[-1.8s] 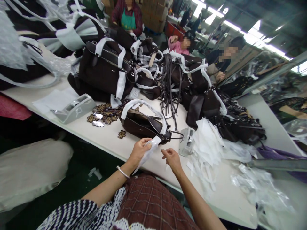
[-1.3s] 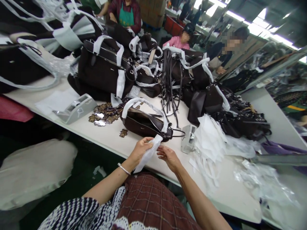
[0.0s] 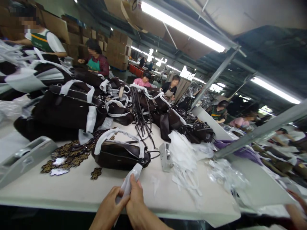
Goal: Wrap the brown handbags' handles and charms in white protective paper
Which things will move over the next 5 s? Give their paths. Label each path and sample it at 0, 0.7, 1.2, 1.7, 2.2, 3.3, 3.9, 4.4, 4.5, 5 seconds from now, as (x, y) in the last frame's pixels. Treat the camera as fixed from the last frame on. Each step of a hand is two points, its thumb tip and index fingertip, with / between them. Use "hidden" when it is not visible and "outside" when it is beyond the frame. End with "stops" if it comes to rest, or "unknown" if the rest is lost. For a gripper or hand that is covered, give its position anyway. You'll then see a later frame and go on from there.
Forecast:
white protective paper strip: (130, 182) (131, 183) (127, 192) (128, 191) (126, 196) (130, 195) (130, 191) (128, 183) stops
left hand: (128, 194)/(126, 196) (121, 195)/(118, 201) (120, 195)/(117, 197) (122, 203)/(125, 204) (123, 199)/(116, 205) (130, 198)/(125, 203) (129, 195)/(124, 201) (124, 194)/(122, 202) stops
right hand: (132, 174)/(130, 178) (131, 174)/(132, 176) (131, 175)/(131, 175) (131, 176)/(131, 177) (129, 178)/(131, 179) (171, 158)/(171, 160) (170, 175)/(173, 178) (122, 192)/(125, 199) (122, 191)/(125, 198) (123, 190)/(129, 197)

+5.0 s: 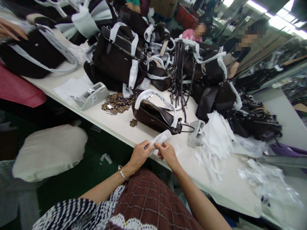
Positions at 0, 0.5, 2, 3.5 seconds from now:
brown handbag with white-wrapped handles: (155, 118) (155, 118) (155, 118) (155, 107)
white protective paper strip: (159, 141) (157, 145) (162, 141) (171, 118)
left hand: (154, 146)/(152, 149) (155, 145)/(153, 144) (158, 143)/(155, 147) (139, 90)/(136, 89)
right hand: (155, 143)/(158, 149) (160, 146)/(158, 146) (169, 131)/(165, 130) (181, 101)/(180, 106)

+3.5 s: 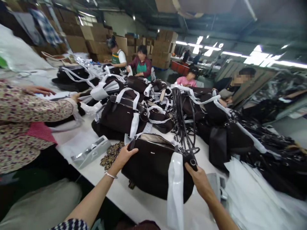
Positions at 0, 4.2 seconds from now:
brown handbag with wide dark strap and side ring: (231, 144) (237, 147)
right hand: (185, 162)/(185, 165) (248, 155)/(245, 153)

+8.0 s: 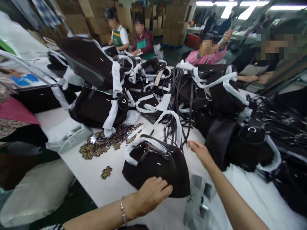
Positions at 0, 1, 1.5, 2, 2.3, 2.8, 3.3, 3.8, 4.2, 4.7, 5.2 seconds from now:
brown handbag with dark strap and charm: (156, 169) (162, 186) (161, 189) (164, 152) (165, 154) (170, 147) (202, 142) (197, 144) (198, 143) stops
brown handbag with beige-lined strap and charm: (151, 107) (151, 107) (151, 107) (151, 107) (151, 107) (151, 107) (151, 107) (151, 107) (151, 106) (150, 128) (149, 133)
coiled strap wrapped in white paper: hidden hidden hidden hidden hidden hidden hidden hidden hidden (142, 134) (142, 144)
left hand: (166, 198)/(170, 191) (154, 159)/(157, 159) (154, 167)/(156, 169) unknown

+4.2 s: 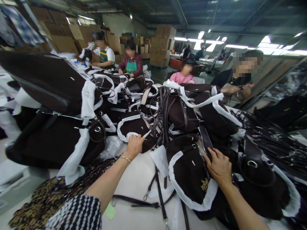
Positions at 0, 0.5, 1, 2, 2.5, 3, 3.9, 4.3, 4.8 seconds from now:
brown handbag with beige-lined strap and charm: (137, 131) (135, 163) (133, 172) (143, 162) (122, 203) outside outside outside outside
coiled strap wrapped in white paper: hidden hidden hidden hidden hidden (148, 142) (138, 151) (126, 138) outside
coiled strap wrapped in white paper: hidden (122, 177) (122, 193) (127, 182) outside hidden hidden outside outside
left hand: (141, 143)/(143, 141) (125, 192)/(130, 185) (133, 216)/(134, 206) (163, 182)/(172, 177) outside outside (143, 150)/(137, 148) (122, 138)/(124, 134) outside
right hand: (206, 155)/(209, 148) (202, 147)/(201, 143) (144, 151)/(146, 147) (180, 153)/(178, 153) (159, 163)/(162, 160) (125, 188)/(126, 183) outside outside outside

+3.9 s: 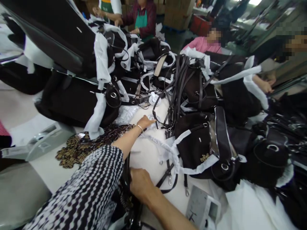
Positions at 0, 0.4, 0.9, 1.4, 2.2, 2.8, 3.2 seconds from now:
brown handbag with beige-lined strap and charm: (126, 192) (119, 199) (123, 190) (114, 198) (120, 189) (117, 184) (118, 194)
coiled strap wrapped in white paper: (151, 121) (145, 105) (123, 195) (109, 201) hidden hidden hidden
coiled strap wrapped in white paper: hidden outside outside outside (98, 224) outside hidden
left hand: (154, 121)/(148, 119) (141, 105)/(141, 102) (125, 182)/(126, 174) (120, 180)/(124, 175) (113, 184)/(115, 179) (114, 181)/(116, 178) (112, 198)/(117, 194)
right hand: (131, 178)/(128, 176) (133, 183)/(135, 186) (141, 177)/(140, 179) (138, 185)/(138, 181) outside/(94, 229) outside/(116, 222) unknown

